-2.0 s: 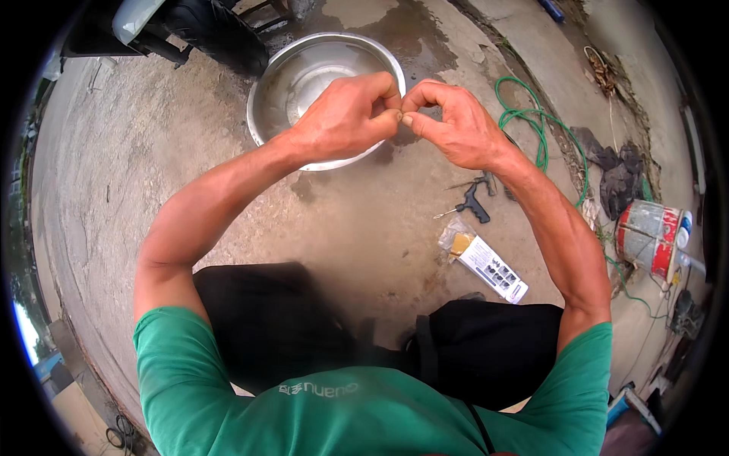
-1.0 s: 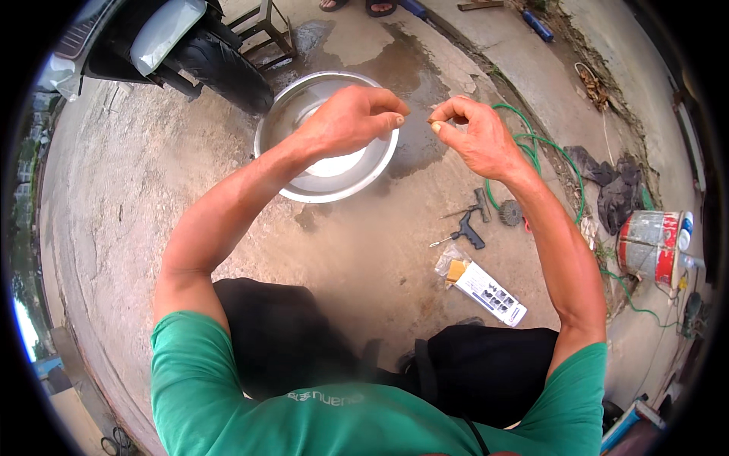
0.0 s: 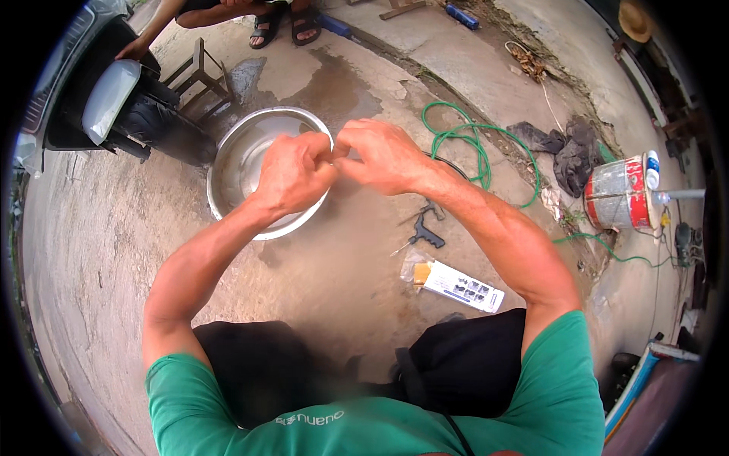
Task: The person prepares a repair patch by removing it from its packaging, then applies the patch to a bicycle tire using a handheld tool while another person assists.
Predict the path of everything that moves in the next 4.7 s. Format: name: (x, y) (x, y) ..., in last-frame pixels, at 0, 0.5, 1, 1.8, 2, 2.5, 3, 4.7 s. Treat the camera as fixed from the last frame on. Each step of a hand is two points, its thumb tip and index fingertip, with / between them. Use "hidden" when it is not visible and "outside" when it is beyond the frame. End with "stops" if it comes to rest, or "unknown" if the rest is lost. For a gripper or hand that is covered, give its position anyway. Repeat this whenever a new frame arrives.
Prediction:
brown tire plug strip: (370, 145) (379, 150) (369, 156) (345, 151) (345, 155) (328, 149) (326, 178) (318, 147)
black T-handle plug insertion tool: (424, 233) (424, 233) (424, 233) (424, 233) (424, 233) (424, 233) (412, 238) (348, 190)
left hand: (324, 165)/(320, 164) (312, 126)/(317, 121) (332, 141)/(331, 139) (337, 133)/(329, 121) (342, 141)/(328, 124) (322, 158)/(323, 146) (323, 187)/(327, 177) (308, 160)/(312, 145)
right hand: (341, 163)/(345, 155) (354, 132)/(355, 134) (344, 141)/(350, 138) (346, 121)/(341, 119) (346, 123)/(342, 122) (358, 154)/(366, 136) (414, 240)/(413, 235) (339, 157)/(336, 153)

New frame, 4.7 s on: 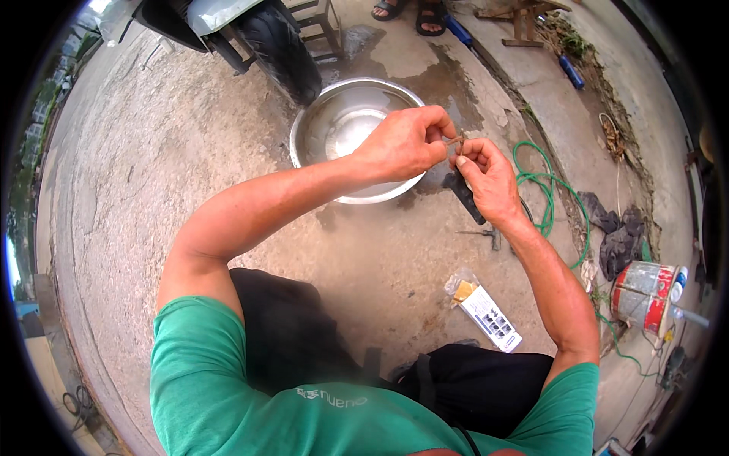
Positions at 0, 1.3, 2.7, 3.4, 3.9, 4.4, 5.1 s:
black T-handle plug insertion tool: (462, 192) (467, 219) (475, 224) (460, 213) (460, 212) (459, 220) (464, 235)
left hand: (440, 148)/(444, 136) (442, 141)/(435, 151) (441, 135)/(430, 142) (441, 148)/(437, 141) (438, 137)/(436, 135) (439, 140)/(435, 142) (439, 152)/(433, 153)
right hand: (459, 158)/(456, 153) (454, 162)/(452, 147) (453, 154)/(452, 150) (448, 161)/(449, 154) (458, 149)/(454, 150) (453, 156)/(450, 159) (452, 163)/(448, 166)

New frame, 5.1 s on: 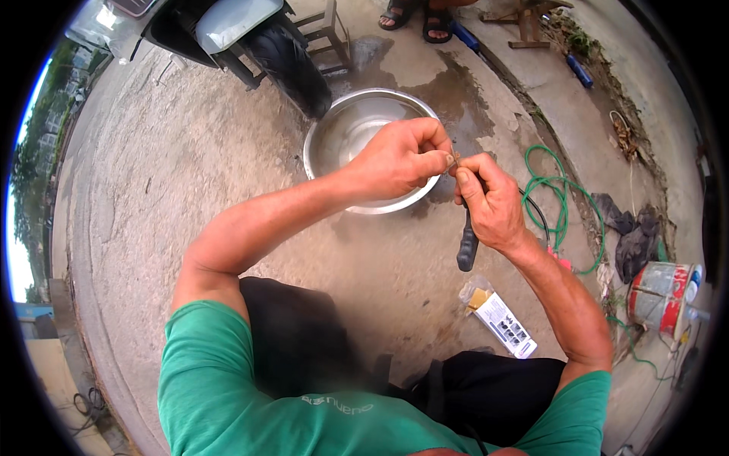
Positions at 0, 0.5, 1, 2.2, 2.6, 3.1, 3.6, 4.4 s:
brown tire plug strip: (452, 161) (466, 146) (496, 134) (504, 134) (506, 133) (507, 128) (503, 121) (506, 120)
black T-handle plug insertion tool: (468, 243) (450, 196) (467, 201) (482, 207) (478, 208) (478, 211) (487, 206) (488, 207)
left hand: (445, 161)/(440, 163) (452, 152)/(470, 125) (458, 139)/(466, 118) (465, 134)/(463, 105) (469, 136)/(465, 111) (470, 139)/(470, 119) (471, 132)/(471, 121) (471, 138)/(462, 139)
right hand: (458, 172)/(456, 174) (460, 160)/(461, 161) (468, 153)/(472, 153) (474, 150)/(476, 153) (472, 151)/(474, 153) (470, 154)/(469, 155) (474, 148)/(470, 152) (475, 148)/(482, 149)

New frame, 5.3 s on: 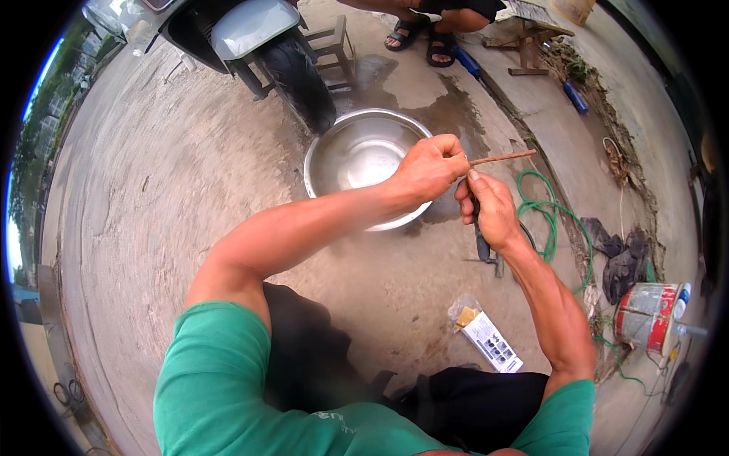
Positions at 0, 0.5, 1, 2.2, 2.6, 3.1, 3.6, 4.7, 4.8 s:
brown tire plug strip: (500, 157) (501, 153) (499, 153) (497, 162) (526, 242) (537, 255) (528, 250) (530, 271) (528, 272)
black T-handle plug insertion tool: (482, 241) (493, 233) (494, 236) (493, 249) (510, 316) (520, 318) (519, 312) (512, 336) (514, 336)
left hand: (460, 166)/(458, 171) (469, 160)/(464, 164) (477, 175)/(467, 175) (471, 182)/(460, 181) (492, 255)/(472, 253) (490, 276)/(475, 264) (483, 264)/(469, 252) (485, 294)/(457, 277) (482, 295)/(456, 278)
right hand: (468, 172)/(459, 197) (485, 164)/(475, 193) (480, 175)/(469, 199) (475, 191)/(467, 210) (495, 265)/(487, 283) (506, 278)/(498, 295) (510, 265)/(498, 280) (495, 300)/(492, 318) (496, 299)/(494, 318)

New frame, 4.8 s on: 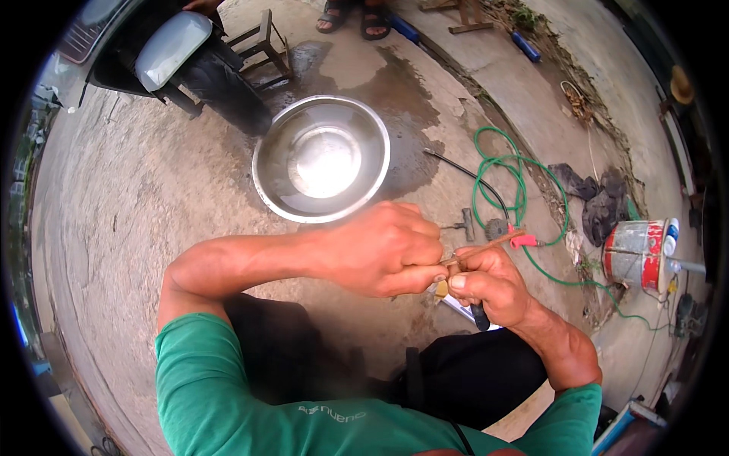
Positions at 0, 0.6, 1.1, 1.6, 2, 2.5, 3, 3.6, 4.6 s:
brown tire plug strip: (484, 246) (468, 253) (464, 250) (461, 221) (468, 203) (451, 219) (446, 227) (448, 201) (460, 229)
black T-handle plug insertion tool: (480, 315) (477, 309) (478, 307) (476, 286) (481, 270) (474, 280) (468, 283) (470, 278) (478, 289)
left hand: (435, 279)/(405, 265) (421, 281)/(390, 271) (417, 282)/(383, 272) (422, 261)/(402, 251) (406, 210)/(413, 194) (423, 242)/(451, 206) (427, 241)/(448, 223) (421, 232)/(449, 197) (418, 258)/(396, 250)
right hand: (453, 280)/(456, 299) (452, 280)/(457, 299) (454, 276)/(454, 293) (467, 235)/(447, 239) (474, 218)/(458, 219) (459, 240)/(444, 212) (465, 248)/(442, 200) (458, 236)/(450, 219) (459, 239)/(450, 242)

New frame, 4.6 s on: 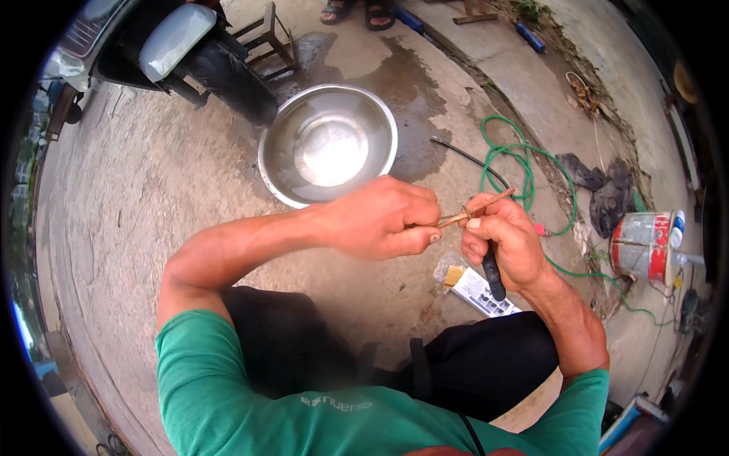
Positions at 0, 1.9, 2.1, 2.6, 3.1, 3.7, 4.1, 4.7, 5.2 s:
brown tire plug strip: (473, 210) (455, 197) (439, 180) (445, 169) (465, 141) (416, 144) (369, 159) (265, 227) (261, 226)
black T-handle plug insertion tool: (492, 271) (469, 254) (451, 240) (459, 231) (464, 218) (436, 216) (354, 223) (298, 246) (292, 244)
left hand: (431, 239)/(408, 231) (441, 207)/(450, 188) (433, 185)/(437, 175) (444, 173)/(443, 160) (407, 135)/(406, 127) (425, 249)/(418, 229) (341, 245)/(343, 224) (301, 261)/(299, 253) (295, 259)/(298, 246)
right hand: (472, 220)/(462, 223) (467, 205)/(455, 178) (458, 230)/(444, 190) (456, 229)/(462, 189) (469, 207)/(468, 180) (441, 194)/(435, 179) (408, 168)/(403, 172) (334, 169)/(340, 168) (254, 83)/(238, 79)

